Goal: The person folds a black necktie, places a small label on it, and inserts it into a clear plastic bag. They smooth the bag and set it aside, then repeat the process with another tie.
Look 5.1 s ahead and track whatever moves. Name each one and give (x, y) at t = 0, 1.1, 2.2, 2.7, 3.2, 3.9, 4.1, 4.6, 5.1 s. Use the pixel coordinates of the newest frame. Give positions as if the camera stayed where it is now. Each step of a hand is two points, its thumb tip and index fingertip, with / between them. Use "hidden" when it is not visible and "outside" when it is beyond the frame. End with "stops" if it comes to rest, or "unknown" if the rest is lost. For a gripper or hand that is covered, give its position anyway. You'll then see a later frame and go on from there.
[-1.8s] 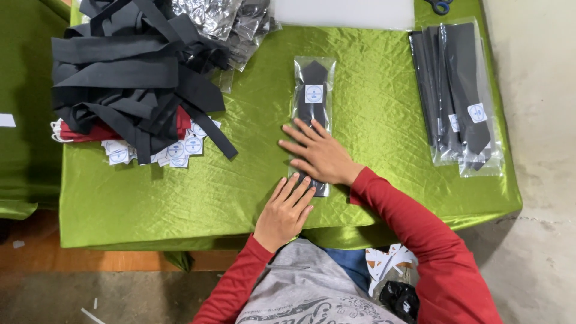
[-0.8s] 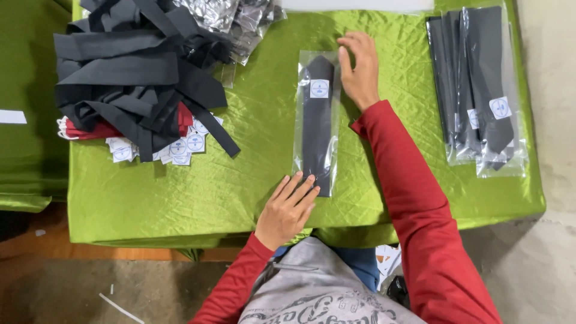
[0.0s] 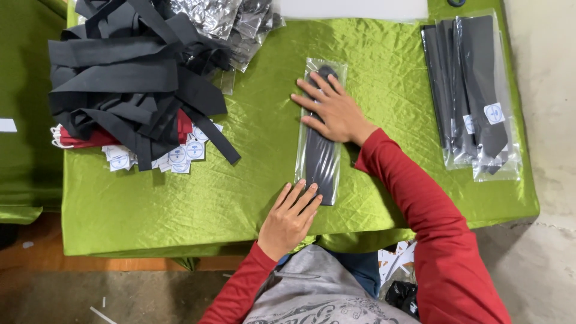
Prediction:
left hand: (315, 210)/(321, 197) (302, 191)/(311, 186) (307, 211)/(307, 202) (324, 214)/(321, 193) (329, 213)/(329, 187) (329, 212)/(329, 186) (325, 213)/(328, 189) (318, 204)/(323, 198) (328, 217)/(327, 199)
right hand: (301, 120)/(292, 97) (333, 67)/(330, 56) (361, 55)/(353, 57) (307, 202)/(296, 189) (304, 145)/(294, 126) (315, 69)/(316, 50) (326, 59)/(329, 43) (306, 180)/(303, 171) (310, 176)/(296, 160)

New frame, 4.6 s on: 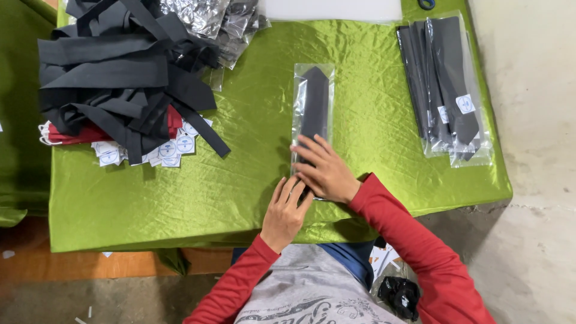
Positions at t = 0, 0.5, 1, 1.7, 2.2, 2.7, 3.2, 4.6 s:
black necktie in clear plastic bag: (313, 131) (314, 132) (315, 133) (310, 140) (307, 141) (313, 118) (300, 100) (324, 95)
left hand: (307, 198)/(312, 192) (317, 210)/(316, 193) (316, 209)/(317, 192) (313, 158)/(296, 137) (298, 97)/(284, 71) (327, 97)/(314, 85) (292, 85)/(280, 64) (307, 113)/(319, 79)
right hand: (296, 175)/(292, 167) (299, 171)/(285, 156) (301, 106)/(294, 87) (339, 56)/(330, 56) (311, 79)/(316, 57) (337, 57)/(340, 45) (333, 66)/(326, 62) (362, 60)/(351, 49)

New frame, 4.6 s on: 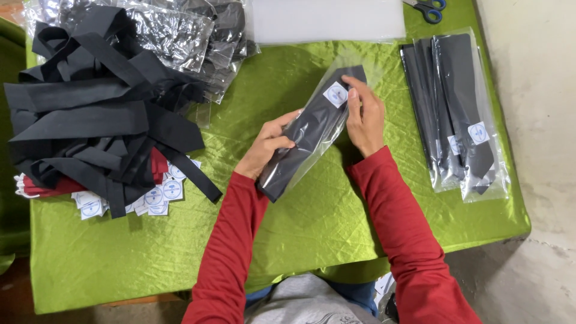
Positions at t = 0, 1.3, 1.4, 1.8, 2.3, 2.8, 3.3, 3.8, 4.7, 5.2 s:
black necktie in clear plastic bag: (314, 131) (262, 152) (264, 149) (250, 142) (283, 153) (280, 165) (275, 169) (277, 171) (270, 177) (277, 174)
left hand: (297, 149)/(308, 112) (251, 105)/(242, 81) (252, 104)/(229, 79) (266, 111)/(249, 82) (300, 122)/(285, 92) (287, 115)/(281, 92) (272, 114)/(267, 93) (277, 109)/(283, 102) (280, 108)/(274, 90) (270, 110)/(266, 85)
right hand: (354, 90)/(343, 77) (294, 130)/(295, 125) (291, 128)/(294, 124) (282, 127)/(289, 136) (315, 98)/(317, 73) (306, 111)/(304, 82) (307, 107)/(303, 85) (305, 105)/(305, 88) (302, 108)/(301, 88) (307, 101)/(305, 82)

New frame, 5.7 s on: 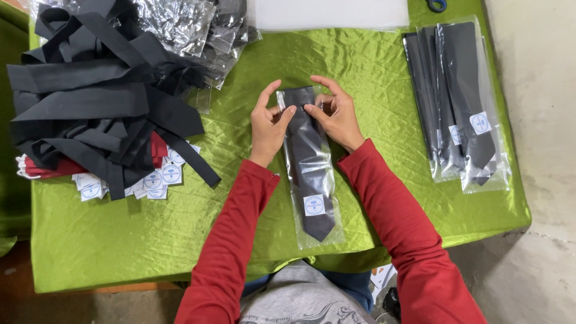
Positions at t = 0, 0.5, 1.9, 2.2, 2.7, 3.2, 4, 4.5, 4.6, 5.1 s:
black necktie in clear plastic bag: (310, 166) (310, 167) (490, 172) (490, 172) (416, 118) (423, 99) stops
left hand: (294, 106)/(281, 78) (286, 107)/(281, 79) (285, 115)/(285, 103) (286, 113)/(286, 106) (285, 115)/(286, 108) (286, 119)/(287, 109) (286, 117)/(288, 110) (284, 119)/(287, 110) (284, 119)/(287, 110) (142, 46)/(108, 40)
right hand: (305, 106)/(311, 77) (306, 105)/(309, 77) (515, 53)/(529, 34) (412, 122)/(432, 100) (405, 121)/(421, 99) (510, 96)/(504, 70) (427, 106)/(449, 84) (456, 101)/(465, 89) (458, 101)/(466, 88) (429, 126)/(431, 115)

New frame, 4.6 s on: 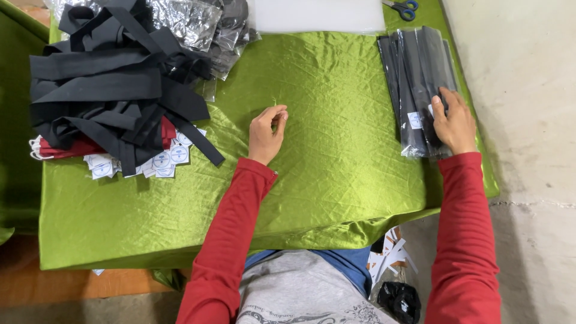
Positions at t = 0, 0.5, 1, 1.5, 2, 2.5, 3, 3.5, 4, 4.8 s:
loose black necktie: hidden hidden (170, 61) (249, 134) (297, 144) (230, 144) (272, 122) (273, 136) (279, 121) (283, 132)
left hand: (285, 115)/(287, 108) (159, 48)/(131, 41) (214, 77)/(207, 87) (326, 148)/(325, 150) (227, 174)/(220, 177) (202, 173)/(184, 196) (277, 137)/(266, 96) (243, 131)/(241, 115) (107, 156)/(106, 138) (69, 170)/(59, 154)
right hand: (436, 98)/(442, 89) (413, 118)/(414, 109) (430, 114)/(448, 95) (380, 141)/(343, 123) (399, 76)/(393, 59) (335, 71)/(384, 34) (276, 185)/(260, 155) (322, 120)/(306, 102) (440, 78)/(430, 70) (462, 77)/(455, 91)

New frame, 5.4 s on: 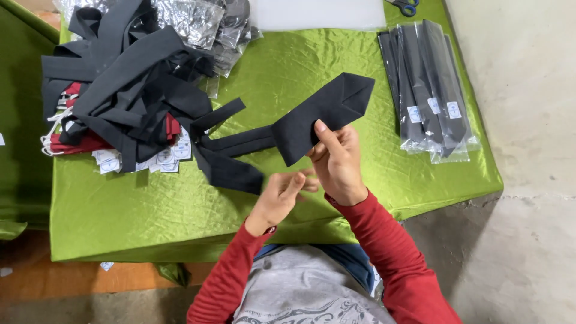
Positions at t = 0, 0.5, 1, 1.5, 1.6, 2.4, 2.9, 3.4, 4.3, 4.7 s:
loose black necktie: (256, 140) (261, 122) (263, 126) (277, 133) (288, 116) (285, 146) (274, 138) (247, 151) stops
left hand: (303, 172)/(320, 184) (165, 123)/(163, 106) (59, 168)/(60, 156) (271, 125)/(259, 106) (323, 156)/(316, 132) (255, 164)/(253, 168) (145, 188)/(146, 191) (136, 195)/(136, 199) (132, 209)/(110, 201) (130, 211)/(121, 192)
right hand: (321, 131)/(316, 127) (381, 103)/(379, 101) (465, 87)/(468, 96) (284, 147)/(296, 92) (290, 167)/(292, 105) (312, 105)/(303, 101) (421, 54)/(395, 44) (342, 74)/(315, 74) (349, 98)/(356, 80) (364, 99)/(358, 95)

